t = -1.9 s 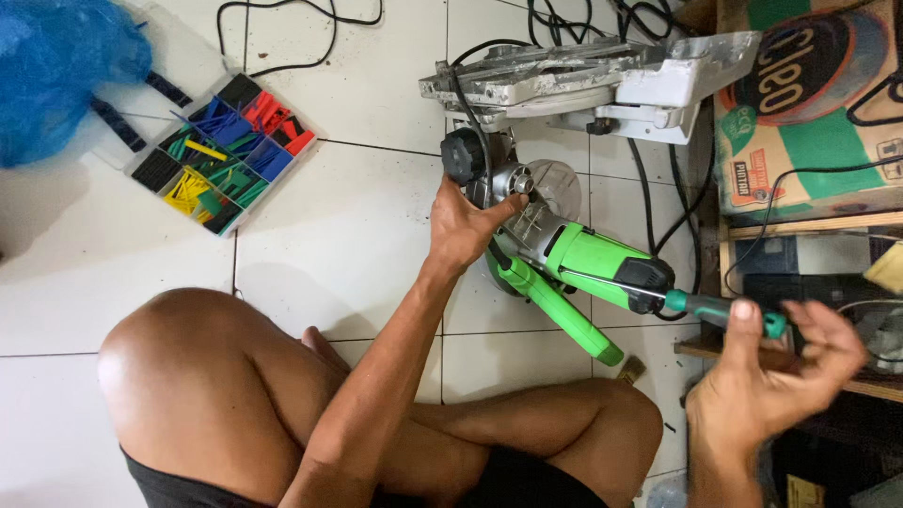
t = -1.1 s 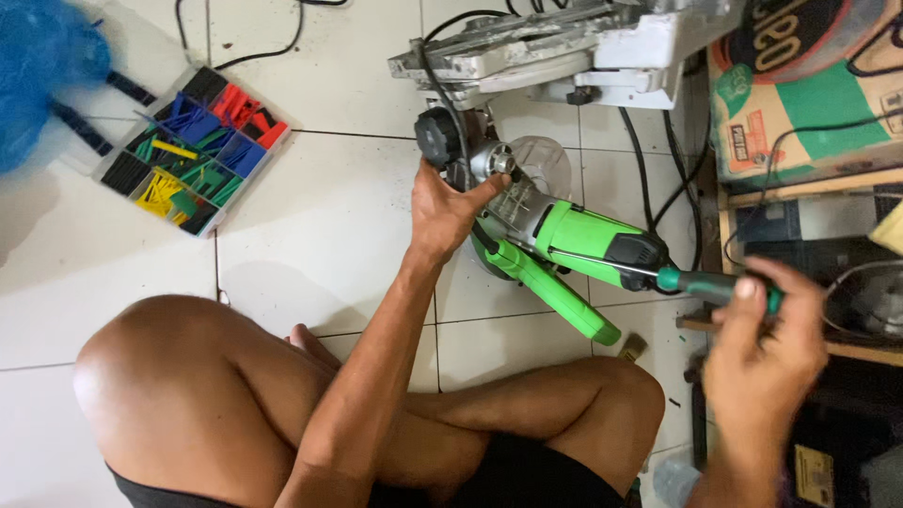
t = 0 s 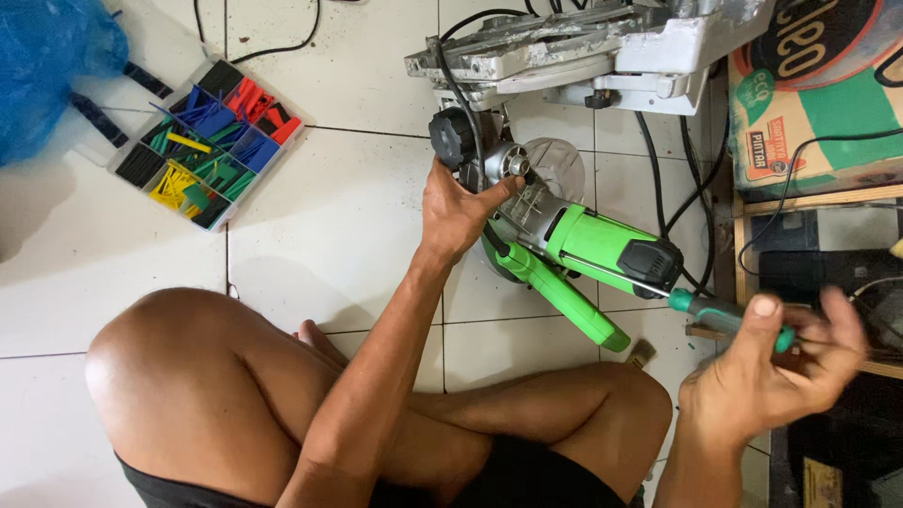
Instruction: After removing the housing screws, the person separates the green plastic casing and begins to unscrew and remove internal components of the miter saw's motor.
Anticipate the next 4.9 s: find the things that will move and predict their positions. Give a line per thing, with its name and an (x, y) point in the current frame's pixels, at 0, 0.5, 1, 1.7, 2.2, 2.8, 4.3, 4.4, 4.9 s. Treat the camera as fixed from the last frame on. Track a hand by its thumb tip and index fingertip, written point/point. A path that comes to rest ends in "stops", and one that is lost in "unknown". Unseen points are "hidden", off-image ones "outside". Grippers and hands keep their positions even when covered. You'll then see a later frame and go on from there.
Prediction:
green and black screwdriver: (686, 302) (692, 292) (689, 288) (689, 294) (690, 296) (687, 298) (676, 308) (658, 292) (679, 305)
right hand: (770, 300)/(831, 298) (771, 320)/(824, 310) (784, 326)/(819, 322) (788, 327)/(808, 332) (781, 327)/(826, 316) (717, 325)/(731, 303) (663, 285)/(714, 331) (664, 295)/(709, 335) (668, 282)/(724, 333)

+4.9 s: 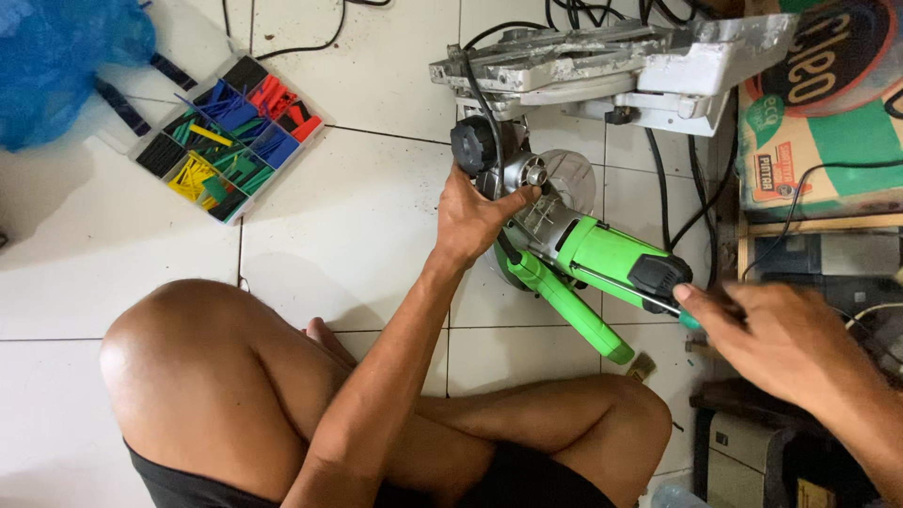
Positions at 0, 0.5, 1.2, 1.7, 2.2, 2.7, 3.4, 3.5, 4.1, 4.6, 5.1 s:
green and black screwdriver: (689, 317) (689, 316) (661, 306) (669, 307) (689, 316) (668, 298) (683, 312) (669, 303) (688, 316) (698, 314) (689, 319)
left hand: (536, 190)/(495, 150) (527, 211)/(498, 162) (499, 215)/(487, 188) (503, 215)/(494, 182) (506, 215)/(493, 179) (507, 219)/(497, 186) (506, 217)/(498, 181) (505, 216)/(500, 178) (505, 217)/(495, 182) (506, 217)/(493, 185) (504, 217)/(497, 176)
right hand: (680, 294)/(732, 347) (665, 330)/(681, 312) (668, 326)/(710, 336) (677, 305)/(742, 365) (677, 335)/(713, 298) (715, 303)/(708, 332) (674, 325)/(724, 330) (716, 306)/(705, 328) (688, 327)/(718, 324) (735, 288)/(742, 291) (745, 327)/(727, 346)

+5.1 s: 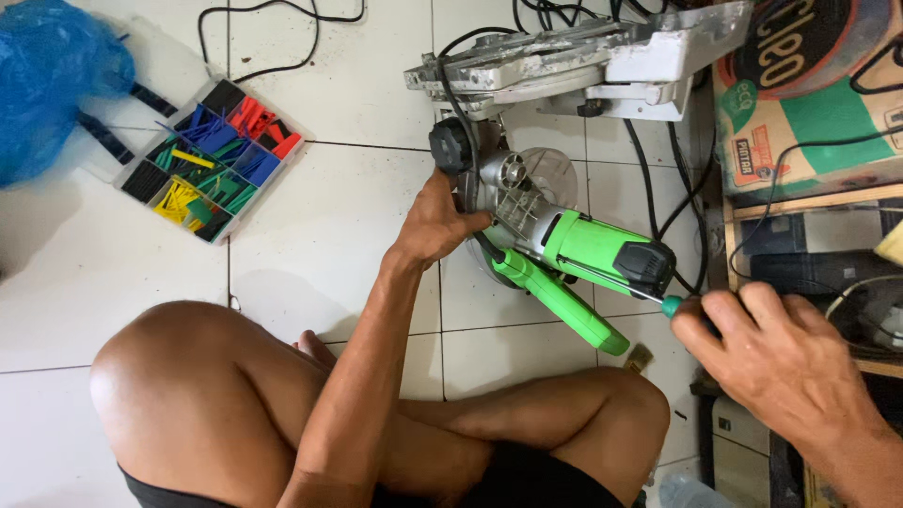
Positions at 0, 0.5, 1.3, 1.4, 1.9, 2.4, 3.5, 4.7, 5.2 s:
green and black screwdriver: (672, 305) (684, 290) (712, 296) (721, 291) (727, 308) (682, 304) (707, 299) (712, 291) (686, 295)
left hand: (485, 217)/(476, 179) (485, 218)/(476, 177) (501, 230)/(490, 205) (501, 230)/(490, 202) (506, 229)/(499, 210) (506, 227)/(497, 201) (506, 231)/(498, 209) (502, 228)/(496, 204) (498, 232)/(492, 202)
right hand: (725, 309)/(709, 329) (764, 297)/(792, 309) outside/(774, 352) (902, 316)/(791, 319) (886, 387)/(792, 325) (707, 336)/(729, 304) (715, 328)/(740, 287) (857, 289)/(771, 300) (719, 329)/(710, 300)

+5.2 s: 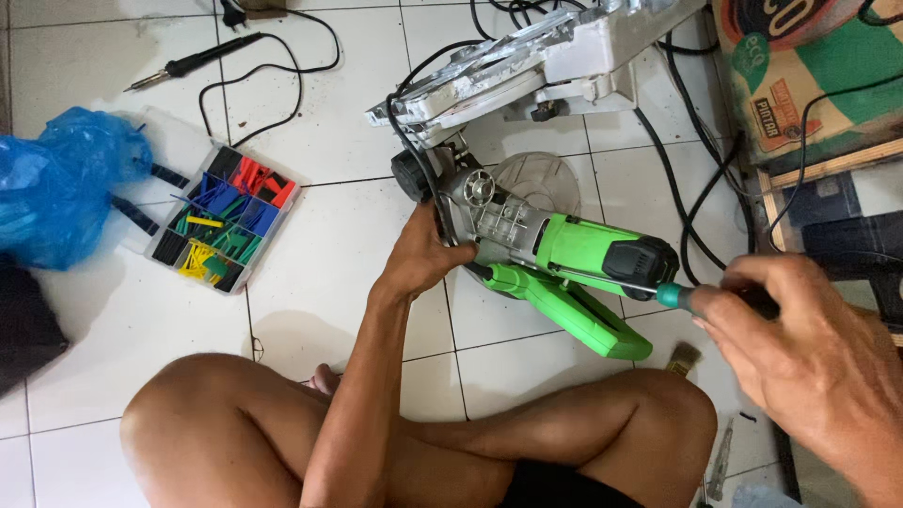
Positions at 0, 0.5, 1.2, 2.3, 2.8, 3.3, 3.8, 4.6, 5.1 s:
green and black screwdriver: (670, 295) (673, 305) (652, 296) (649, 301) (574, 294) (535, 293) (545, 296) (776, 359) (773, 342)
green and silver miter saw: (515, 207) (514, 208) (513, 208) (512, 209) (512, 207) (513, 209) (510, 209) (518, 207) (503, 233)
left hand: (471, 250)/(462, 221) (472, 253)/(462, 218) (472, 251)/(466, 209) (473, 251)/(466, 211) (472, 249)/(461, 204) (477, 250)/(461, 200) (473, 245)/(463, 215) (491, 220)/(473, 189) (477, 255)/(451, 203)
right hand: (713, 330)/(696, 299) (673, 331)/(717, 320) (724, 305)/(697, 300) (696, 295)/(689, 305) (589, 301)/(595, 304) (555, 279)/(557, 279) (541, 307)/(560, 291) (778, 379)/(817, 365) (772, 353)/(822, 360)

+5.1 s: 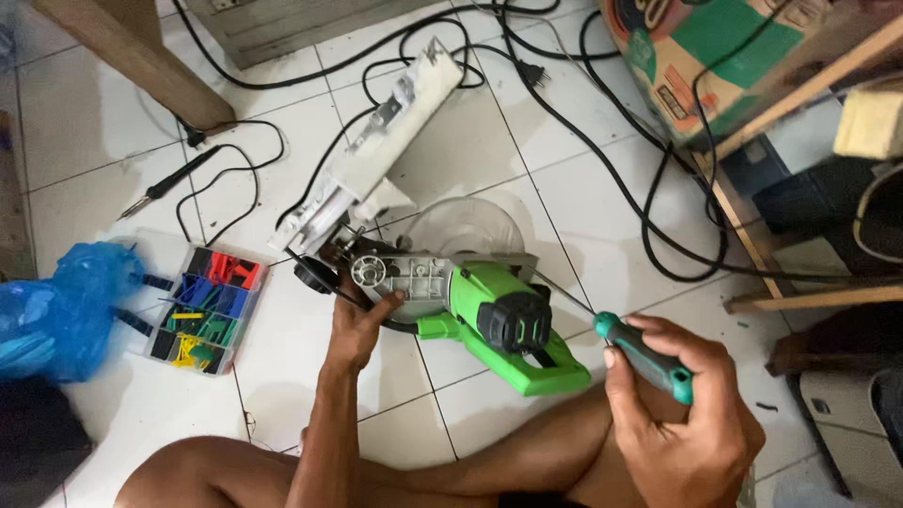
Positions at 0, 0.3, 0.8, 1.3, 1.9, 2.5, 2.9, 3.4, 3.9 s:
green and black screwdriver: (612, 329) (565, 339) (552, 349) (512, 362) (497, 367) (482, 377) (487, 380) (483, 385) (507, 407)
green and silver miter saw: (426, 268) (424, 272) (420, 275) (418, 278) (416, 280) (412, 283) (415, 281) (410, 283) (368, 287)
left hand: (402, 294)/(373, 251) (394, 296)/(369, 262) (389, 297)/(368, 272) (388, 296)/(372, 277) (390, 297)/(374, 279) (396, 296)/(383, 290) (394, 296)/(381, 294) (381, 302)/(369, 296) (502, 391)/(491, 359)
right hand: (617, 340)/(654, 338) (571, 349)/(594, 349) (555, 358)/(579, 365) (518, 395)/(505, 396) (522, 432)/(512, 420) (485, 454)/(482, 446) (489, 460)/(487, 449) (483, 459)/(482, 433) (495, 460)/(499, 424)

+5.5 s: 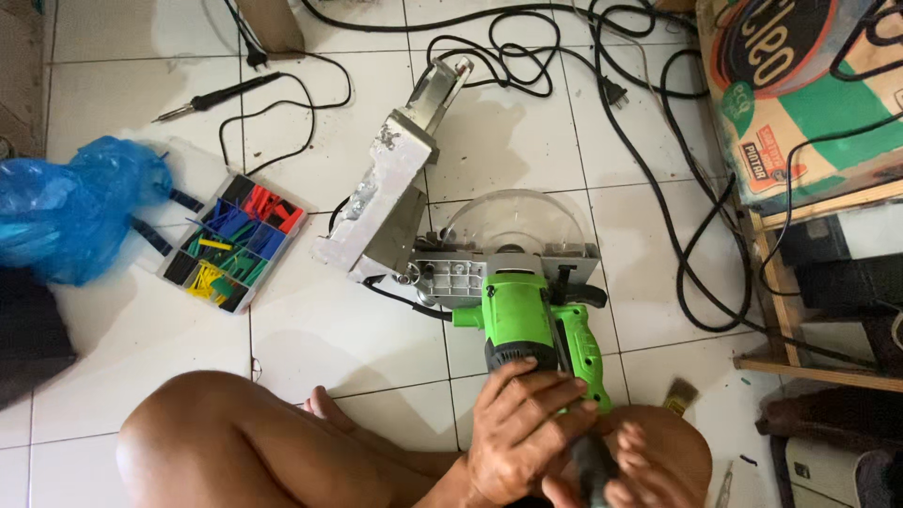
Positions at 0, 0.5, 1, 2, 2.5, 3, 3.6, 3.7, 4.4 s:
green and black screwdriver: (586, 444) (585, 430) (575, 417) (442, 348) (468, 292) (477, 272) (516, 421) (523, 415) (486, 395)
green and silver miter saw: (463, 272) (453, 274) (450, 274) (460, 274) (450, 273) (455, 267) (428, 283) (434, 278) (440, 278)
left hand: (575, 433)/(590, 407) (572, 411)/(575, 398) (594, 406)/(582, 375) (492, 363)/(488, 336) (484, 311)/(474, 296) (492, 285)/(476, 312) (506, 431)/(530, 377) (500, 380)/(487, 312) (478, 333)/(477, 292)
right hand: (561, 483)/(621, 469) (582, 475)/(611, 467) (568, 476)/(607, 472) (558, 309)/(552, 288) (553, 338)/(543, 327) (461, 419)/(462, 421) (508, 450)/(546, 416) (503, 454)/(529, 428) (458, 416)/(478, 401)

